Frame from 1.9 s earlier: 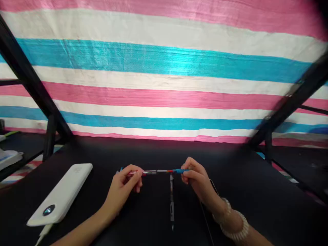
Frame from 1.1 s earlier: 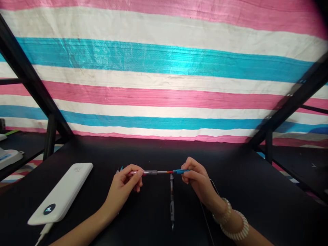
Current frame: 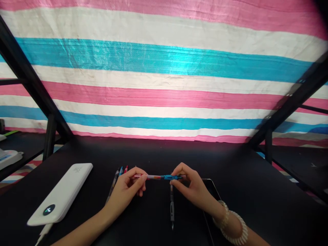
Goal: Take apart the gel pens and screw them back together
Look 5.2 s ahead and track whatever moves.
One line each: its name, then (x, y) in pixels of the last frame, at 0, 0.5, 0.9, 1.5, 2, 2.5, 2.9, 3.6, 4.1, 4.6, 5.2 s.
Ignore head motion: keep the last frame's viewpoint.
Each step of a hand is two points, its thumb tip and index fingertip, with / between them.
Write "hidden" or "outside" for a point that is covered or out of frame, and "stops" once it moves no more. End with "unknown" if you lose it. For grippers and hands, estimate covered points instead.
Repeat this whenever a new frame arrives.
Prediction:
red gel pen with blue grip: (157, 177) (159, 178) (160, 179) (157, 177) (156, 175) (156, 176) (156, 177) (159, 179) (158, 179) (149, 180) (143, 192)
left hand: (148, 174)/(147, 178) (150, 177)/(150, 183) (151, 176)/(151, 184) (149, 174)/(150, 180) (149, 173)/(149, 179) (149, 173)/(148, 179) (149, 174)/(149, 179) (149, 178)/(151, 178) (147, 180)/(148, 177) (142, 167)/(141, 162) (145, 170)/(143, 162)
right hand: (171, 180)/(173, 178) (171, 178)/(174, 177) (169, 181)/(173, 181) (172, 177)/(173, 177) (173, 175)/(173, 178) (172, 174)/(173, 181) (173, 176)/(178, 187) (174, 171)/(184, 191) (173, 171)/(184, 191) (168, 184)/(174, 207) (167, 184)/(173, 203)

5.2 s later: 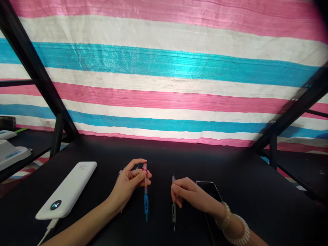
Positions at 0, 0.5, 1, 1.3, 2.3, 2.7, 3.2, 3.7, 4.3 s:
red gel pen with blue grip: (146, 192) (145, 193) (145, 192) (145, 192) (139, 180) (137, 192) (138, 183) (139, 173) (139, 173)
black gel pen with gray grip: (174, 204) (174, 204) (174, 204) (174, 204) (174, 204) (174, 204) (174, 204) (164, 202) (160, 194)
left hand: (148, 170)/(146, 162) (148, 171)/(147, 163) (149, 170)/(146, 164) (148, 170)/(145, 164) (143, 161)/(139, 155) (145, 172)/(147, 164) (147, 179)/(154, 172) (168, 213)/(172, 216) (159, 195)/(164, 196)
right hand: (170, 185)/(175, 204) (168, 188)/(174, 204) (168, 190)/(174, 205) (169, 191)/(174, 205) (169, 193)/(174, 206) (169, 191)/(174, 205) (171, 178)/(176, 192) (177, 169)/(180, 182) (168, 196)/(172, 209)

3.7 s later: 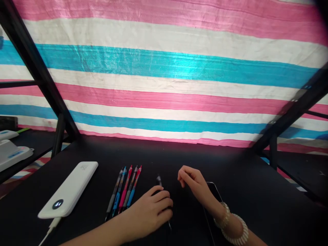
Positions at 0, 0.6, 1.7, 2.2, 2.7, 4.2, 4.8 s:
black gel pen with gray grip: (165, 202) (161, 194) (157, 190) (159, 182) (161, 176) (159, 175) (159, 175)
left hand: (169, 213)/(172, 215) (160, 195)/(165, 196) (156, 193)/(153, 199) (156, 185)/(156, 189) (150, 179)/(152, 176) (147, 174)/(150, 171) (147, 173)/(150, 170)
right hand: (177, 169)/(180, 182) (168, 196)/(173, 209) (170, 187)/(170, 193) (174, 179)/(172, 182) (176, 173)/(178, 184) stops

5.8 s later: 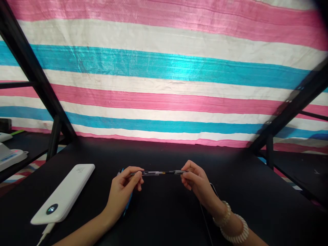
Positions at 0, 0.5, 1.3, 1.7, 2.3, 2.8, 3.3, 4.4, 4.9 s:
black gel pen with gray grip: (158, 173) (159, 172) (158, 175) (157, 177) (157, 177) (157, 177) (156, 178) (157, 182) (154, 185)
left hand: (141, 171)/(144, 172) (140, 171)/(142, 172) (142, 172)/(144, 174) (146, 175)/(148, 175) (145, 174)/(147, 175) (144, 173)/(147, 175) (145, 174)/(147, 175) (146, 176)/(148, 176) (149, 181)/(151, 179)
right hand: (183, 174)/(185, 173) (186, 173)/(189, 172) (179, 176)/(182, 174) (173, 176)/(174, 181) (173, 178)/(174, 183) (172, 178)/(171, 182) (170, 182)/(171, 176) (170, 181)/(181, 193) (166, 191)/(168, 204)

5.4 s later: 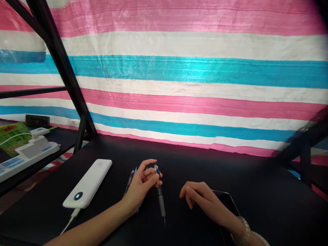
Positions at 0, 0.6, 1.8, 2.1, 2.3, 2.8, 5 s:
red gel pen with blue grip: hidden hidden (144, 198) (144, 198) (144, 198) (145, 197) (176, 191)
black gel pen with gray grip: (160, 193) (158, 193) (158, 192) (151, 181) (151, 187) (148, 193) (183, 204)
black gel pen with gray grip: (128, 184) (128, 184) (128, 184) (128, 184) (128, 184) hidden (155, 191)
blue gel pen: (134, 174) (134, 174) (134, 174) (134, 174) (134, 174) (131, 212) (165, 185)
pink gel pen: (142, 169) (142, 169) (142, 169) (142, 169) (142, 169) (136, 204) (168, 196)
gray gel pen with red refill: (138, 197) (138, 197) (138, 197) (138, 197) (138, 197) (138, 200) (172, 193)
left hand: (160, 173)/(157, 161) (161, 175)/(158, 165) (161, 174)/(157, 166) (154, 165)/(154, 155) (157, 171)/(158, 162) (151, 178)/(156, 165) (180, 211)/(187, 217)

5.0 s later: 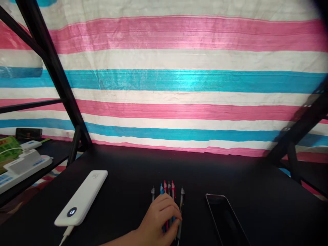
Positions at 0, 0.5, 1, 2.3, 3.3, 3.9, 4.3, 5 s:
red gel pen with blue grip: (173, 198) (174, 210) stops
black gel pen with gray grip: (153, 200) (152, 223) (154, 223) (169, 199) (171, 191) (171, 189) stops
blue gel pen: (162, 193) (163, 212) stops
gray gel pen with red refill: (170, 201) (171, 210) stops
left hand: (178, 219)/(185, 224) (163, 191)/(169, 194) (148, 216)/(161, 224) (166, 200)/(161, 202) (157, 190)/(160, 188) (155, 189)/(158, 187) (155, 188)/(158, 185) (155, 186)/(157, 184)

